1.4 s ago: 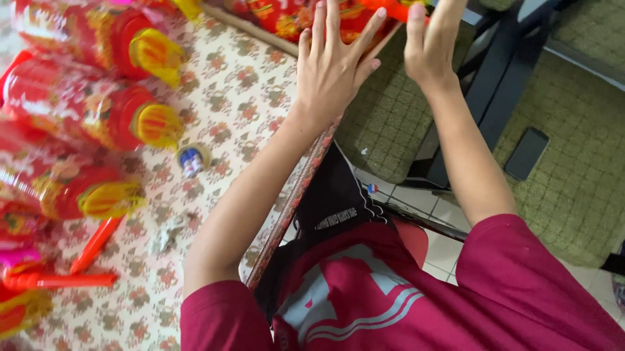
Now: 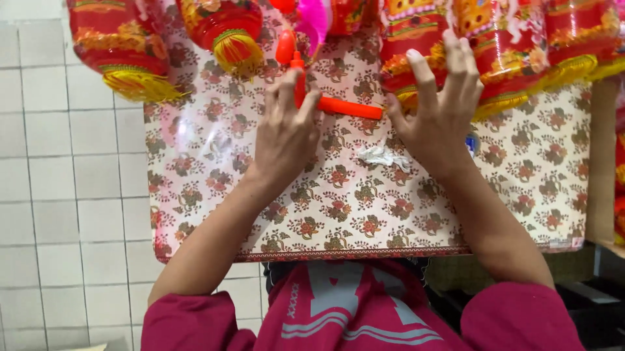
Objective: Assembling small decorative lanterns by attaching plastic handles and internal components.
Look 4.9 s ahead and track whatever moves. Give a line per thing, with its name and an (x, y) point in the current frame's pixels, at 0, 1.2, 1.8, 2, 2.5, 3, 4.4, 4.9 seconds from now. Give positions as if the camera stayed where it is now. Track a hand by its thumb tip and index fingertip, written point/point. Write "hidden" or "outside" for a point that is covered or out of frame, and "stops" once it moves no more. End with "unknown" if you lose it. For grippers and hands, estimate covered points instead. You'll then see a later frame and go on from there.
red printed lantern with yellow tassel: hidden outside outside outside (501, 26) (408, 209) (421, 223) (421, 223)
red plastic handle tube: (299, 93) (285, 30) (322, 123) (307, 152) (135, 104) (304, 75) (390, 164) (388, 154)
red handle cap with cord: (297, 64) (285, 2) (339, 110) (327, 135) (147, 82) (314, 54) (408, 160) (422, 155)
left hand: (308, 109)/(315, 91) (308, 28)/outside (343, 115)/(345, 88) (325, 149)/(336, 121) (165, 134)/(176, 37) (298, 83)/(307, 43) (401, 176)/(395, 143) (391, 160)/(379, 133)
right hand: (387, 85)/(416, 49) (383, 98)/(415, 57) (307, 34)/outside (308, 19)/outside (419, 138)/outside (404, 195)/(386, 138) (407, 163)/(411, 146) (408, 161)/(422, 143)

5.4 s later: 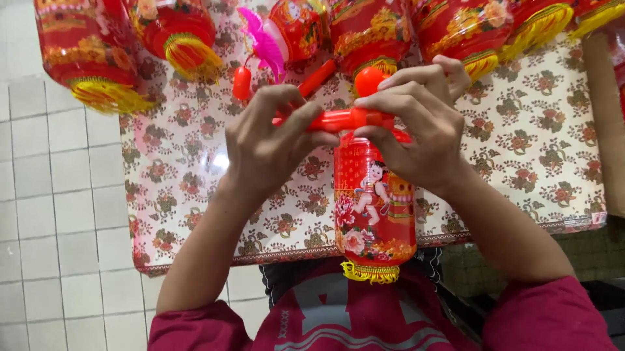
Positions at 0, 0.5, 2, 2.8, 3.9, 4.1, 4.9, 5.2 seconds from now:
red plastic handle tube: (317, 121) (326, 122) (329, 141) (342, 142) (349, 138) (351, 135) (365, 150) (318, 123)
red handle cap with cord: (366, 118) (354, 118) (401, 110) (454, 107) hidden hidden hidden (482, 113)
blue and white battery: (441, 117) (441, 117) (441, 117) (441, 117) (419, 90) (398, 116) hidden hidden
blue and white battery: (450, 121) (450, 121) (450, 121) hidden (411, 126) (397, 145) (397, 143) (324, 119)
left hand: (336, 137)/(317, 109) (336, 136)/(330, 116) (318, 134)/(350, 145) (332, 141)/(352, 157) (354, 138)/(357, 143) (355, 139)/(359, 140) (371, 155)/(382, 142) (320, 129)/(335, 139)
right hand: (352, 128)/(362, 106) (355, 120)/(355, 107) (462, 77)/(465, 72) (446, 116)/(465, 117) (428, 91)/(423, 73) (403, 131)/(399, 102) (404, 147)/(416, 131) (442, 108)/(418, 79)

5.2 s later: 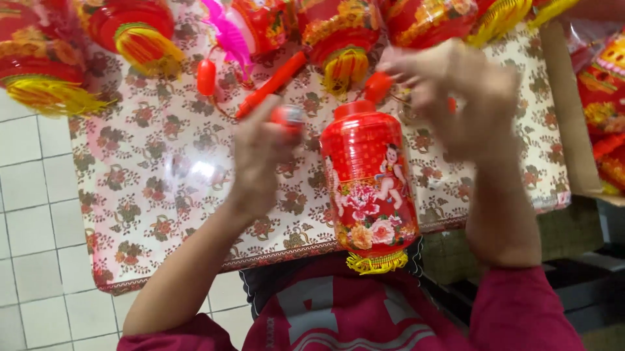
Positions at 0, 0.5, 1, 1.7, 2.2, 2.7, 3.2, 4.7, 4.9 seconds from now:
red printed lantern with yellow tassel: (369, 180) (369, 180) (369, 180) (349, 202) (350, 201) (386, 191) (391, 188) (407, 188) (407, 188)
red plastic handle tube: (286, 121) (269, 125) (244, 109) (294, 108) (260, 84) (275, 124) (273, 119) (294, 111) (291, 114)
red handle cap with cord: (450, 103) (448, 127) (450, 114) (391, 53) (323, 53) (299, 118) (308, 108) (327, 96) (334, 93)
blue and white battery: (292, 115) (270, 104) (233, 69) (300, 80) (262, 65) hidden hidden hidden hidden
left hand: (288, 127)/(306, 138) (261, 105)/(283, 134) (226, 83)/(271, 96) (309, 127)/(308, 80) (250, 105)/(269, 77) (280, 126)/(293, 95) (290, 128)/(286, 106) (303, 122)/(290, 97) (305, 126)/(292, 97)
right hand: (411, 99)/(386, 72) (427, 131)/(433, 102) (445, 122)/(452, 105) (378, 65)/(380, 44) (322, 83)/(329, 44) (300, 123)/(295, 110) (306, 119)/(312, 91) (328, 103)/(310, 68) (323, 110)/(332, 69)

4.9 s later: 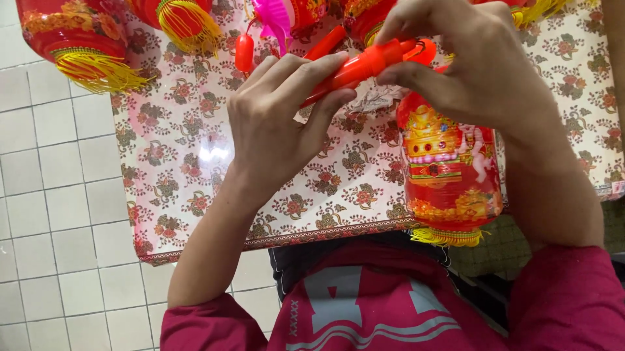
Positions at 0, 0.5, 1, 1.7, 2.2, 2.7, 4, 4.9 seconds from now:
red plastic handle tube: (339, 78) (341, 79) (348, 83) (346, 81) (352, 82) (351, 86) (353, 101) (350, 103)
red handle cap with cord: (387, 55) (386, 59) (384, 70) (390, 63) (388, 66) (390, 71) (392, 89) (394, 91)
left hand: (355, 90)/(343, 58) (358, 91)/(348, 59) (363, 94)/(352, 64) (365, 93)/(355, 61) (367, 93)/(359, 61) (362, 95)/(356, 75) (374, 117)/(365, 91) (383, 117)/(368, 79)
right hand: (372, 74)/(386, 28) (382, 66)/(385, 44) (392, 63)/(390, 56) (381, 72)/(392, 45) (382, 69)/(398, 55) (372, 93)/(402, 61) (382, 99)/(394, 87) (395, 93)/(394, 86)

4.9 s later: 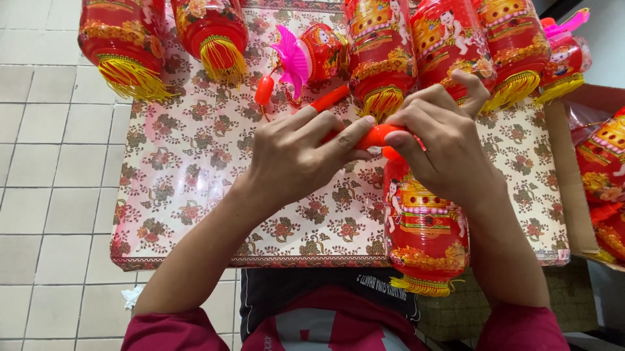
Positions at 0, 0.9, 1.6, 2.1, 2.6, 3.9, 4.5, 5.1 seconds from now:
red plastic handle tube: (353, 137) (351, 135) (354, 136) (351, 133) (355, 136) (357, 135) (335, 116) (364, 130)
red handle cap with cord: (388, 135) (383, 133) (381, 134) (377, 133) (376, 135) (383, 129) (381, 102) hidden
blue and white battery: hidden hidden hidden hidden hidden hidden (323, 87) (399, 120)
left hand: (378, 152)/(371, 121) (364, 145)/(356, 123) (368, 150)/(350, 131) (368, 146)/(357, 127) (360, 138)/(356, 134) (374, 157)/(357, 124) (330, 100)/(346, 112) (374, 133)/(366, 133)
right hand: (390, 134)/(388, 133) (368, 140)/(384, 127) (371, 134)/(384, 128) (369, 142)/(373, 118) (366, 150)/(368, 115) (381, 124)/(384, 122) (376, 106)/(390, 92) (384, 128)/(391, 113)

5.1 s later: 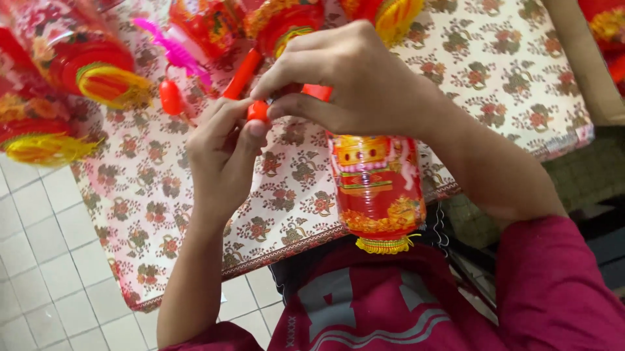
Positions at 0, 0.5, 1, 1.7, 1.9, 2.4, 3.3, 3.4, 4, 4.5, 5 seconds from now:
red printed lantern with yellow tassel: (376, 174) (376, 174) (376, 174) (376, 174) (376, 174) (376, 174) (376, 174) (376, 174) (382, 176) (368, 184) (365, 188)
red plastic handle tube: (255, 117) (265, 114) (361, 61) outside (265, 49) (171, 105) (192, 127) (194, 123) (231, 125) (232, 146) (227, 152)
red handle cap with cord: hidden hidden hidden hidden hidden (237, 115) (237, 120) (237, 121) (265, 109) (260, 130) (247, 139)
blue and white battery: hidden hidden hidden (441, 19) (413, 62) (387, 74) hidden hidden hidden hidden hidden
blue and white battery: (322, 64) (399, 58) (383, 70) (383, 70) (383, 70) (383, 70) hidden hidden hidden hidden hidden
left hand: (259, 122)/(268, 113) (261, 109)/(276, 106) (371, 69)/(372, 39) (350, 2)/(341, 7) (284, 44)/(273, 55) (173, 105)/(198, 119) (206, 136)/(203, 142) (210, 129)/(200, 134) (239, 133)/(228, 120) (245, 152)/(235, 123) (248, 157)/(241, 132)
right hand: (261, 114)/(258, 93) (415, 57)/(413, 50) (418, 63)/(409, 38) (449, 25)/(444, 27) (400, 75)/(411, 60) (399, 36)/(415, 49) (254, 136)/(238, 130) (268, 123)/(233, 128) (282, 120)/(253, 99) (268, 138)/(253, 120) (261, 136)/(244, 127)

